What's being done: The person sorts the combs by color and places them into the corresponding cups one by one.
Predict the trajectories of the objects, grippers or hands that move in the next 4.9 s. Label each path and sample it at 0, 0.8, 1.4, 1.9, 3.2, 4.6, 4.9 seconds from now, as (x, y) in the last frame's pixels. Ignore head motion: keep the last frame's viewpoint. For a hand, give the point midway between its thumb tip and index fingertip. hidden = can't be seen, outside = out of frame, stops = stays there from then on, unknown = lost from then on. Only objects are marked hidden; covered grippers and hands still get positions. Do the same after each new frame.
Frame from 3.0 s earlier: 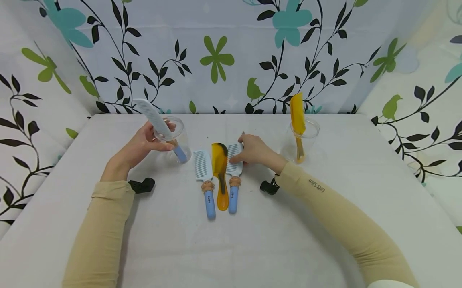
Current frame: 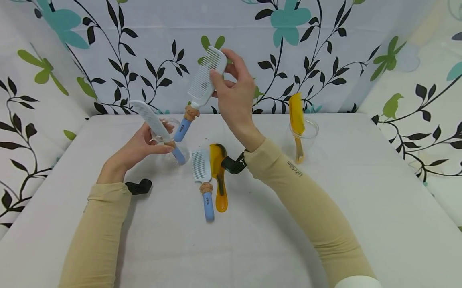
light blue comb with bear handle: (195, 102) (185, 97) (169, 113) (168, 127) (167, 128) (164, 124) (164, 124)
right hand: (214, 62) (201, 59) (167, 86) (157, 104) (163, 108) (237, 125) (261, 127)

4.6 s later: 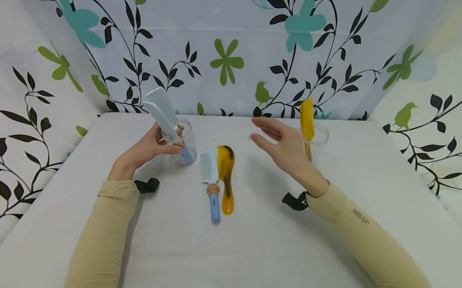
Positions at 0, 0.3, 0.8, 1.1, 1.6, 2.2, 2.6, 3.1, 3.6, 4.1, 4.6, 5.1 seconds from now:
yellow and black comb: (227, 178) (227, 178) (227, 178) (227, 178) (227, 178) (227, 178) (227, 178) (227, 178) (227, 178) (227, 178) (227, 178) (237, 176)
left hand: (174, 132) (173, 132) (173, 132) (174, 132) (150, 110) (123, 77) (216, 117) (229, 123) (238, 135) (235, 148) (231, 155) (227, 155)
right hand: (249, 129) (273, 131) (312, 123) (318, 119) (306, 133) stops

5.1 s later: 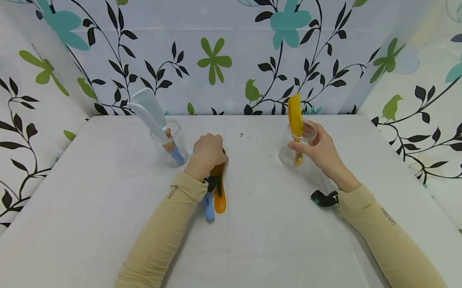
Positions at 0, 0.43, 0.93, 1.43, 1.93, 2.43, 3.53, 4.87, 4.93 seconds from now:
yellow and black comb: (219, 175) (219, 175) (218, 174) (219, 174) (219, 173) (220, 172) (244, 154) (278, 116) (280, 114)
left hand: (218, 155) (220, 157) (221, 157) (224, 148) (224, 144) (219, 143) (239, 118) (262, 89) (262, 85)

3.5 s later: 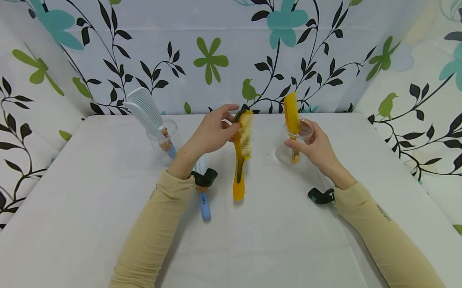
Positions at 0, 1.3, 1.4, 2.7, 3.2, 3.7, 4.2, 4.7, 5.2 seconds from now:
yellow and black comb: (241, 154) (274, 116) (276, 114) (295, 106) (296, 112) (297, 124) (297, 129) stops
left hand: (236, 117) (259, 89) (259, 85) (278, 81) (282, 87) (286, 100) (290, 109) (289, 113) (285, 114)

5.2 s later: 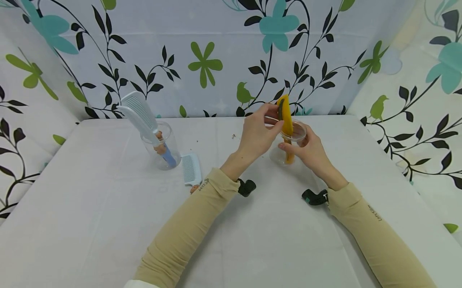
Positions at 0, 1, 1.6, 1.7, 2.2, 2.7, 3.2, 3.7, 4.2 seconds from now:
left hand: (278, 116) (269, 127) (246, 125) (241, 124) (196, 120) (171, 134) (150, 150) (145, 139) (151, 131)

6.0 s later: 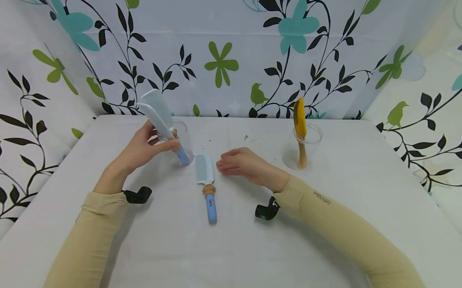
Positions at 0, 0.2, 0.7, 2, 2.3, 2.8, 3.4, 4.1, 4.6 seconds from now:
light blue comb with bear handle: (208, 186) (208, 186) (206, 186) (206, 187) (206, 186) (203, 175) (196, 150) (183, 111) (184, 98)
right hand: (217, 159) (214, 161) (207, 163) (203, 163) (204, 161) (200, 150) (196, 124) (188, 82) (192, 70)

